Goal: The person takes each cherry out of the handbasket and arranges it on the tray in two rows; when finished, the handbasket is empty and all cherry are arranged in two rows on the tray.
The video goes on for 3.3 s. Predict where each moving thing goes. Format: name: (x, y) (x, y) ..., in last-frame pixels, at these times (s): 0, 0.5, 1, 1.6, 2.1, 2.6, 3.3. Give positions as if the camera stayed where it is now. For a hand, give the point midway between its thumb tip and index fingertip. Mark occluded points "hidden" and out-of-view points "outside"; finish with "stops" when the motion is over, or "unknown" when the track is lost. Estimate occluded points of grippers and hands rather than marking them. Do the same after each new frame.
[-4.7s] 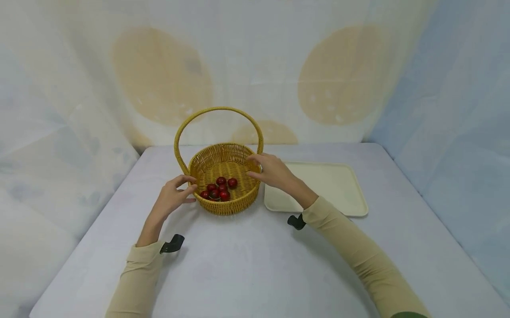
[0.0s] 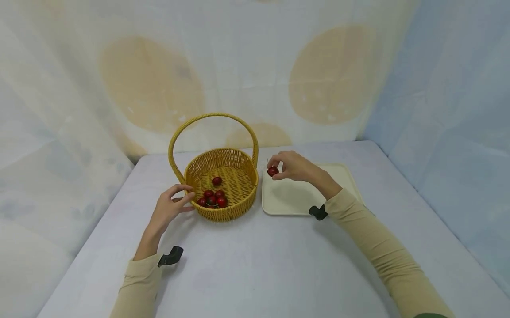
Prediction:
right hand: (271, 174) (271, 174) (268, 171) (269, 173) (269, 173) (268, 166) (262, 162)

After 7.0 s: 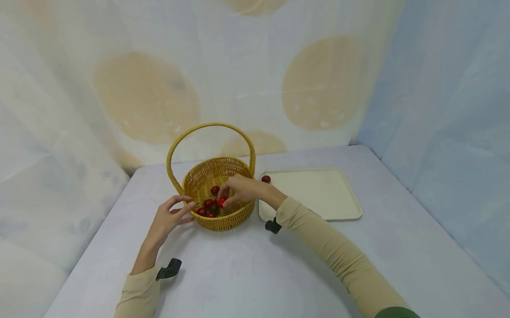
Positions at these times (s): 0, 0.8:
bright red cherry: (222, 202) (231, 193)
right hand: (223, 203) (231, 194)

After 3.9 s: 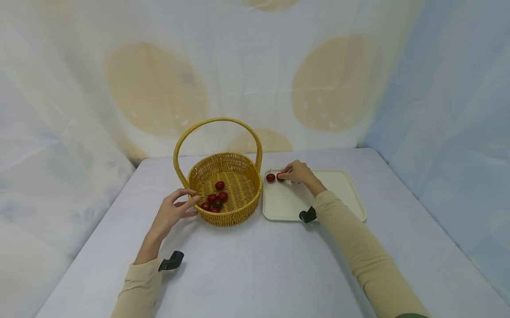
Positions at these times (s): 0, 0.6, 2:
right hand: (281, 175) (282, 167) (236, 187)

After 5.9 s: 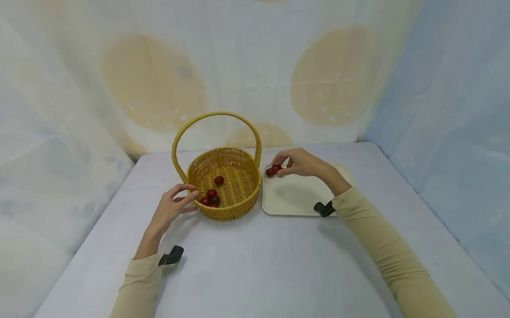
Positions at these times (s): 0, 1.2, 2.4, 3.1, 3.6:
red cherry: (277, 169) (290, 171) (289, 173) (289, 173) hidden
right hand: (277, 171) (291, 171) (289, 166) (263, 168) (241, 178)

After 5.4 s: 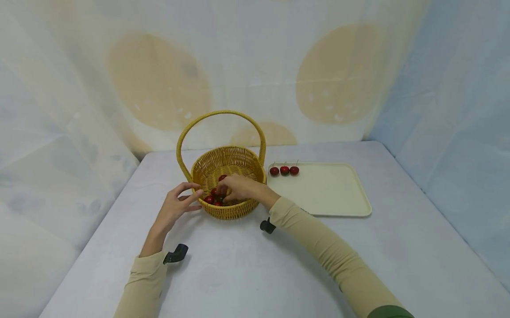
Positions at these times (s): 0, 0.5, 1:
dark red cherry: (219, 199) (220, 198) (228, 191)

